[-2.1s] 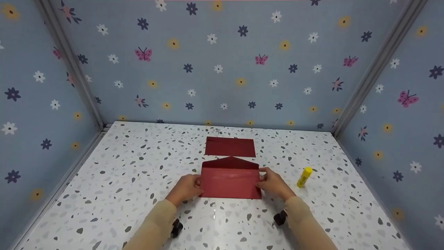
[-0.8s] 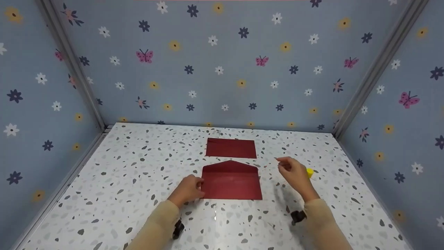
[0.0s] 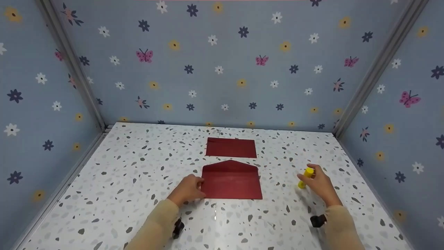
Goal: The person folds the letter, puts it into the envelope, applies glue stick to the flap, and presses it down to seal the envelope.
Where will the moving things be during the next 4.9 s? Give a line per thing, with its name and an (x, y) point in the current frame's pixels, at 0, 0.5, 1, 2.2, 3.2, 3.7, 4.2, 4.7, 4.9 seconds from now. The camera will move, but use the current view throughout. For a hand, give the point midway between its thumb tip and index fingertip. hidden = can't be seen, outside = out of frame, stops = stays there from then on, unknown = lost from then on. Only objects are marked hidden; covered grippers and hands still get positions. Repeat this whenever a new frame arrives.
yellow glue stick: (305, 178) (305, 179) (300, 180) (261, 183) (248, 184) (246, 185) (251, 183) (249, 179) (246, 177)
yellow glue stick cap: (309, 171) (309, 172) (302, 170) (254, 179) (239, 183) (236, 184) (224, 176) (216, 172) (218, 176)
left hand: (200, 184) (200, 184) (202, 180) (236, 176) (237, 181) (236, 182) (224, 173) (216, 169) (225, 169)
right hand: (297, 165) (296, 170) (289, 168) (250, 179) (237, 184) (236, 185) (241, 181) (239, 176) (238, 174)

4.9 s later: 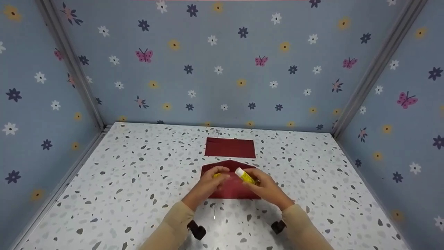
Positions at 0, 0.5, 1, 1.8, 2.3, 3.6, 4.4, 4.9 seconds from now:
yellow glue stick: (246, 176) (241, 176) (237, 172) (237, 171) (236, 170) (243, 169) (254, 168) (254, 167)
yellow glue stick cap: (217, 176) (221, 176) (216, 172) (216, 171) (215, 170) (216, 171) (212, 186) (209, 195)
left hand: (224, 169) (231, 167) (225, 162) (225, 160) (225, 161) (226, 161) (212, 192) (211, 191)
right hand: (237, 174) (234, 173) (240, 174) (242, 169) (239, 173) (239, 165) (250, 162) (248, 160)

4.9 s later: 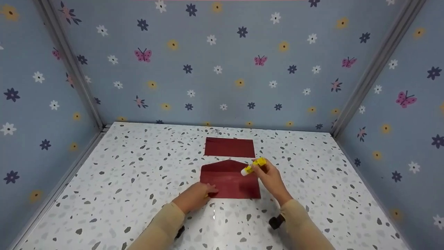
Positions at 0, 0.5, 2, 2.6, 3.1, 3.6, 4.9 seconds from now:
yellow glue stick: (253, 167) (247, 169) (236, 173) (231, 173) (218, 171) (207, 170) (233, 171)
right hand: (247, 160) (239, 164) (228, 168) (224, 168) (211, 167) (200, 166) (226, 166)

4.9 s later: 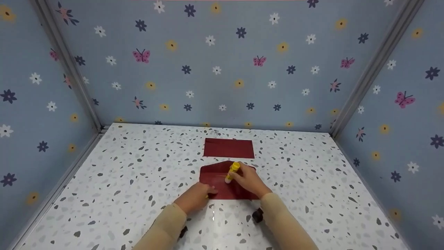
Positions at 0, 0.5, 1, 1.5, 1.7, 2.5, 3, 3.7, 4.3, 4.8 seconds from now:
yellow glue stick: (232, 172) (229, 173) (232, 173) (242, 172) (245, 173) (260, 172) (252, 172) (232, 173) (232, 170) (239, 164)
right hand: (225, 167) (223, 169) (225, 169) (234, 169) (238, 168) (253, 167) (244, 168) (225, 169) (225, 164) (233, 158)

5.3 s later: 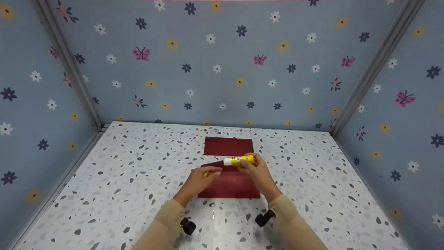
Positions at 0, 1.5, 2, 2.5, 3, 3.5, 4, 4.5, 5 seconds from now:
yellow glue stick: (239, 160) (231, 164) (230, 163) (229, 163) (230, 164) (234, 163) (233, 165) (233, 168) (232, 170)
yellow glue stick cap: (206, 174) hidden (213, 166) (212, 165) (213, 166) (213, 164) (215, 159) (218, 164) (219, 166)
left hand: (217, 168) (225, 156) (223, 157) (222, 156) (222, 158) (210, 155) (215, 154) (218, 158) (219, 161)
right hand: (237, 155) (232, 165) (232, 168) (233, 164) (232, 165) (235, 163) (234, 165) stops

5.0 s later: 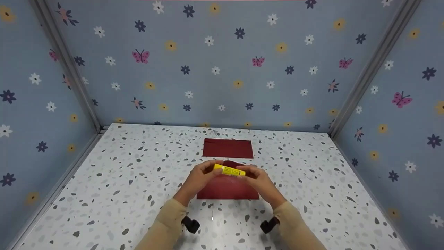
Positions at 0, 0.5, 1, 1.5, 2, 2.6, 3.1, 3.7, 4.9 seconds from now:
yellow glue stick: (231, 171) (231, 172) (230, 174) (232, 176) (245, 175) (276, 172) (300, 172) (302, 174) (303, 173)
yellow glue stick cap: (218, 167) (219, 168) (224, 167) (229, 170) (242, 168) (276, 164) (303, 164) (306, 167) (306, 167)
left hand: (218, 162) (218, 163) (223, 162) (228, 165) (222, 175) (214, 183) (204, 179) (201, 177) (205, 165)
right hand: (232, 168) (231, 170) (225, 176) (226, 177) (237, 176) (268, 171) (292, 168) (294, 171) (263, 157)

